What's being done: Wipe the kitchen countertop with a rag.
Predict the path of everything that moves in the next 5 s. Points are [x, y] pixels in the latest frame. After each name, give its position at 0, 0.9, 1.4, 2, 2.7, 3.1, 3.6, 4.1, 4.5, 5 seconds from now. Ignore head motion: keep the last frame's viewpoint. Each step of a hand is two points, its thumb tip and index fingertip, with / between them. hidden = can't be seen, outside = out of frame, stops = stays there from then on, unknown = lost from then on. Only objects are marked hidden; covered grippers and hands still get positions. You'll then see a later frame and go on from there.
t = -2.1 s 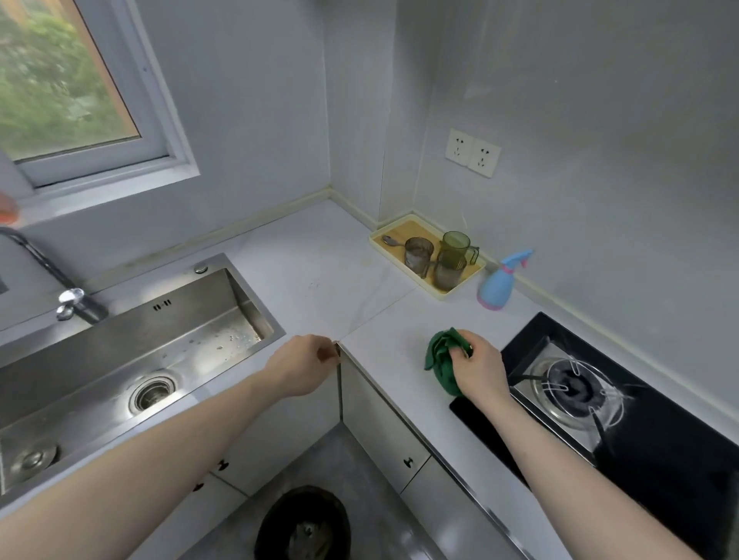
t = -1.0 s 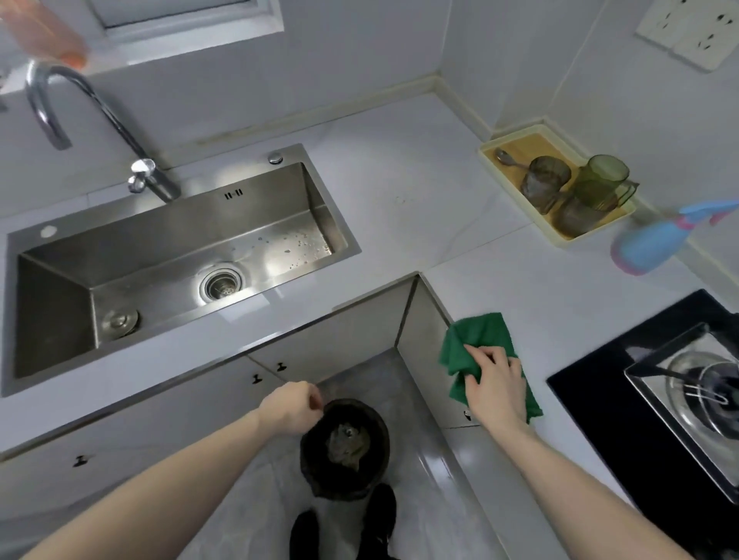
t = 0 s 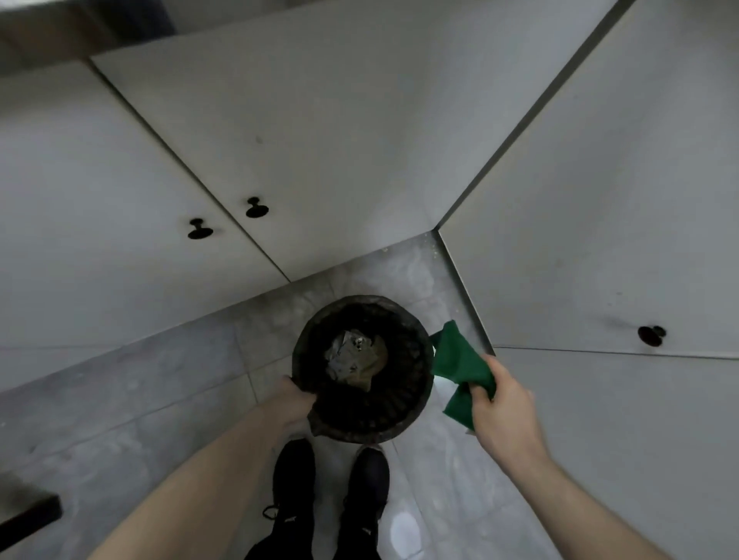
green rag: [462, 372] [681, 478] hidden hidden outside outside outside outside hidden hidden
round trash bin with black liner: [363, 369] [372, 428] outside [504, 460] [417, 268] [190, 360] outside outside outside outside
left hand: [322, 394]/[304, 396] [244, 474]/[230, 465] unknown
right hand: [481, 391]/[461, 359] outside/[694, 443] unknown

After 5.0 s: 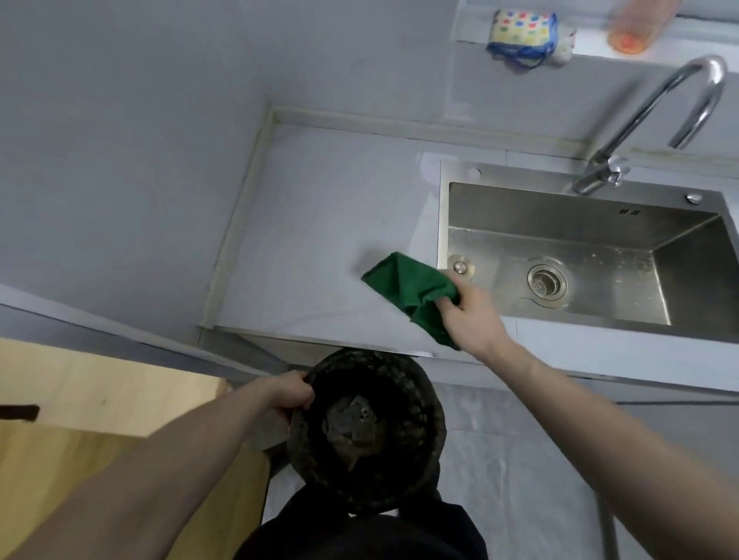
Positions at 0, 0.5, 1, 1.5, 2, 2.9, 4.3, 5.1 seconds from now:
green rag: [416, 294] [369, 270] [337, 352] [328, 261] [357, 317] [388, 201] [404, 231] [336, 374]
round trash bin with black liner: [367, 430] [348, 427] [328, 425] [320, 421] [318, 420] [316, 419] [335, 417] [335, 417]
left hand: [304, 405]/[315, 389] [282, 404]/[299, 385] [261, 398]/[279, 384] [254, 395]/[276, 381] [255, 391]/[272, 379] [260, 383]/[274, 373] [274, 390]/[290, 379] [272, 387]/[290, 379]
right hand: [442, 294]/[424, 280] [348, 299]/[344, 279] [364, 348]/[340, 333] [320, 279]/[312, 266] [379, 315]/[356, 307] [373, 202]/[386, 188] [416, 240]/[407, 231] [356, 378]/[341, 368]

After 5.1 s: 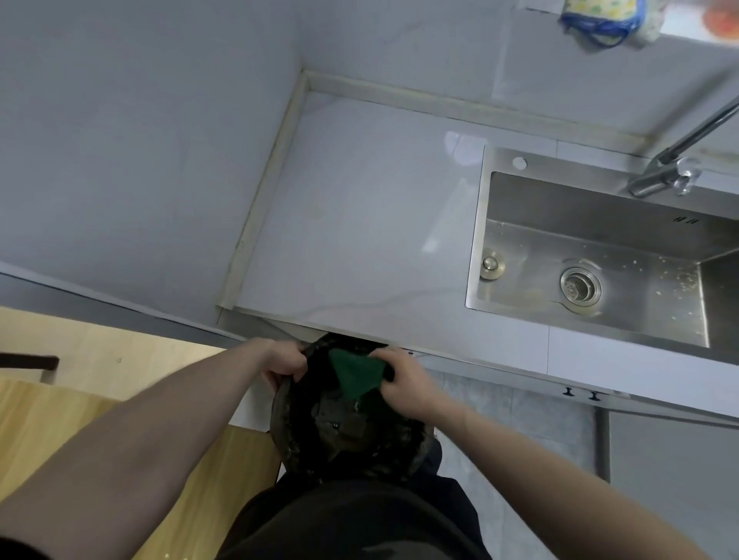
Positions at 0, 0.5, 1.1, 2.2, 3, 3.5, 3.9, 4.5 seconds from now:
green rag: [358, 373] [406, 254] [350, 332] [310, 326] [420, 273] [344, 380] [441, 280] [365, 325]
left hand: [291, 377]/[308, 369] [293, 379]/[307, 369] [292, 382]/[305, 370] [280, 382]/[290, 378] [278, 379]/[297, 370] [283, 384]/[295, 377] stops
right hand: [379, 379]/[364, 367] [405, 270]/[405, 255] [370, 342]/[363, 330] [332, 335]/[312, 318] [422, 298]/[424, 269] [381, 386]/[359, 371] [456, 294]/[451, 277] [391, 339]/[378, 323]

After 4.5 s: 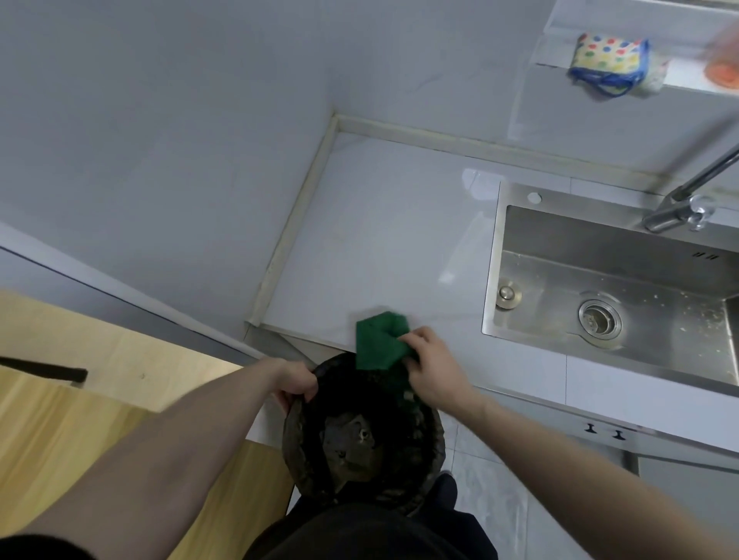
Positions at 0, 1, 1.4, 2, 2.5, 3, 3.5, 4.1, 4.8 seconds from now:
green rag: [385, 344] [429, 213] [370, 208] [368, 371] [460, 304] [423, 375] [648, 392] [525, 410] outside
round trash bin with black liner: [363, 436] [354, 431] [353, 430] [357, 429] [373, 438] [399, 445] [461, 468] [530, 493] [614, 516]
left hand: [303, 399]/[314, 393] [304, 389]/[309, 380] [296, 390]/[306, 382] [295, 403]/[308, 393] [309, 408]/[318, 403] [335, 416]/[342, 413] [394, 456]/[401, 446] [460, 479]/[470, 474] [545, 505]/[550, 492]
right hand: [409, 358]/[397, 343] [435, 232]/[427, 203] [367, 228]/[356, 203] [390, 384]/[369, 367] [475, 322]/[466, 307] [453, 386]/[435, 368] [682, 421]/[666, 396] [559, 417]/[539, 404] outside

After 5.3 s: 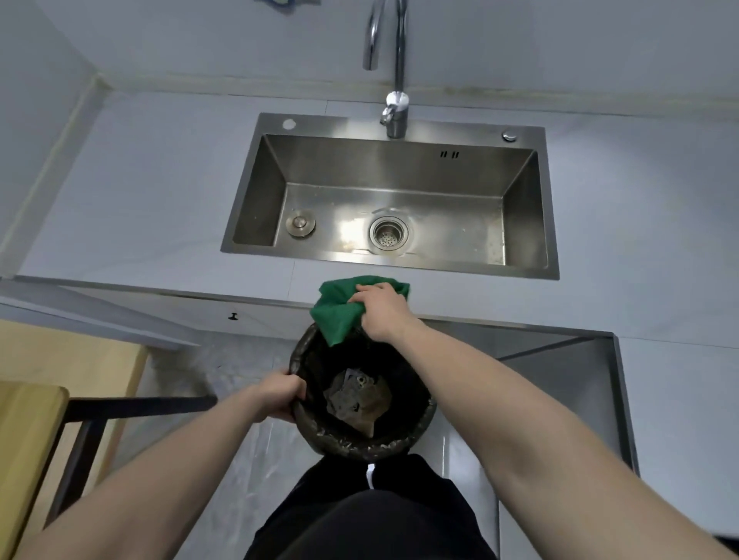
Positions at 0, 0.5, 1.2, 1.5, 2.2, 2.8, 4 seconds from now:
green rag: [350, 306] [482, 305] [629, 293] [532, 323] [672, 263] [578, 352] [679, 181]
round trash bin with black liner: [363, 393] [407, 393] [486, 401] [509, 406] [540, 408] [543, 412] [531, 406]
left hand: [296, 399]/[307, 389] [344, 391]/[355, 384] [422, 396]/[426, 388] [446, 398]/[449, 388] [474, 397]/[478, 389] [477, 397]/[482, 391] [466, 396]/[472, 385]
right hand: [368, 316]/[347, 302] [507, 323]/[489, 305] [620, 311]/[623, 289] [555, 341]/[533, 317] [698, 278]/[681, 261] [602, 355]/[583, 339] [699, 200]/[692, 177]

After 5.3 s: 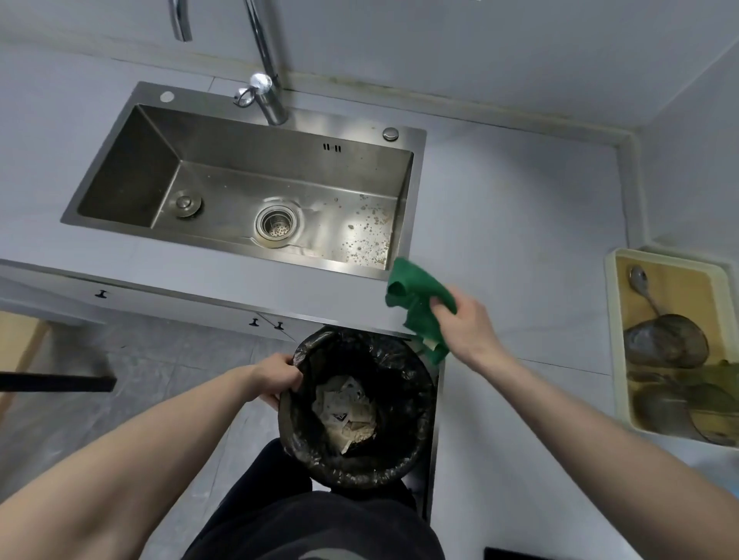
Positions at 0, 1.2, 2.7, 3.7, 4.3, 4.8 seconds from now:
green rag: [420, 304] [472, 305] [441, 358] [467, 360] [454, 359] [475, 375]
round trash bin with black liner: [357, 409] [355, 408] [358, 407] [334, 409] [316, 415] [345, 418]
left hand: [290, 387]/[304, 379] [293, 384]/[304, 380] [297, 379]/[310, 376] [252, 383]/[274, 375] [239, 391]/[259, 383] [281, 389]/[297, 379]
right hand: [434, 297]/[424, 303] [480, 329]/[483, 312] [434, 382]/[440, 368] [466, 376]/[462, 368] [458, 380]/[453, 370] [475, 401]/[483, 382]

